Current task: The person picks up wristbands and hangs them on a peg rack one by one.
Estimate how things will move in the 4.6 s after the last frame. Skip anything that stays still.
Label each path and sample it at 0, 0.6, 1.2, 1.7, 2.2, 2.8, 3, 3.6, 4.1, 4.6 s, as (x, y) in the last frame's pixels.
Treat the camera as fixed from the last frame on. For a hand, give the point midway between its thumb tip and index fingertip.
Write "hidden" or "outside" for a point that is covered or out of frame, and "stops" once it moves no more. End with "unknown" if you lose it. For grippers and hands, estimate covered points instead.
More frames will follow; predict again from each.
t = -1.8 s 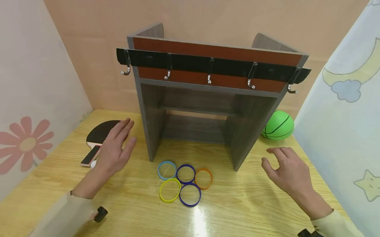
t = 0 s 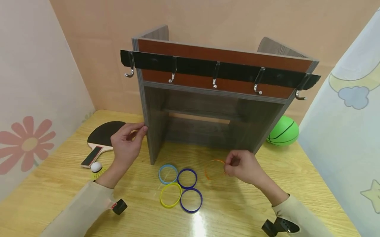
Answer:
orange wristband: (216, 170) (201, 136) (174, 119) (148, 93) (143, 83) (142, 86) (142, 87) (138, 88) stops
right hand: (230, 169) (218, 139) (192, 122) (165, 103) (159, 95) (154, 96) (154, 98) (158, 106) (176, 130) (196, 168)

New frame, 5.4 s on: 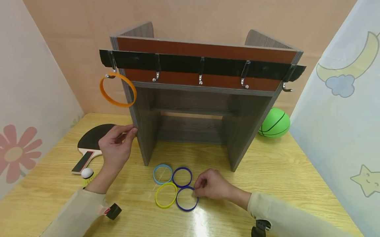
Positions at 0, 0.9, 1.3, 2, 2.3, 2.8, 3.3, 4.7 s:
dark blue wristband: (187, 199) (188, 199) (194, 198) (204, 193) (209, 180) (209, 159) (203, 140) (172, 107)
right hand: (197, 196) (200, 196) (205, 194) (218, 189) (224, 177) (227, 160) (222, 145) (190, 121)

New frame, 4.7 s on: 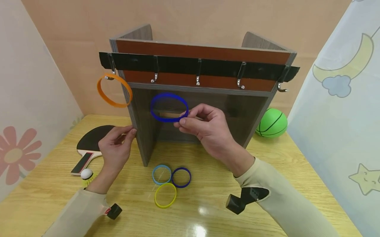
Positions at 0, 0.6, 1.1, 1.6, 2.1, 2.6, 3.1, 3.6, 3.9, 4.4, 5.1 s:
dark blue wristband: (170, 107) (160, 95) (160, 92) (158, 96) stops
right hand: (188, 121) (179, 109) (178, 106) (172, 111) (176, 121) (185, 143) (194, 163) (198, 174) (197, 176) (193, 176) (190, 176)

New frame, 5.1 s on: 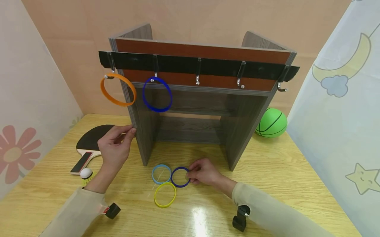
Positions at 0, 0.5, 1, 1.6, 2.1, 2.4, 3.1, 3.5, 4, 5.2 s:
dark blue wristband: (180, 176) (181, 177) (186, 177) (189, 177) (191, 170) (191, 165) (195, 151) (195, 147) (196, 138) (202, 95)
right hand: (190, 175) (191, 175) (196, 175) (202, 176) (204, 171) (206, 167) (212, 161) (213, 157) (215, 150) (218, 112)

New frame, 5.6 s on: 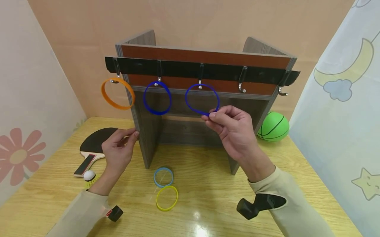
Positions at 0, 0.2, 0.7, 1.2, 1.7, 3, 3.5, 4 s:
right hand: (217, 116) (214, 117) (208, 119) (208, 125) (199, 143) (178, 178) (177, 189) (179, 193)

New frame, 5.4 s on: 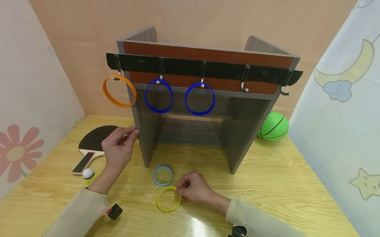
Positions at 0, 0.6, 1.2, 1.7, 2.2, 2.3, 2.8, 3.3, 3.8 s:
yellow wristband: (169, 199) (184, 194) (195, 183) (205, 164) (227, 137) (233, 129) (247, 103) (248, 98) (243, 100)
right hand: (180, 195) (193, 187) (208, 181) (222, 165) (248, 141) (254, 134) (267, 115) (264, 111) (258, 114)

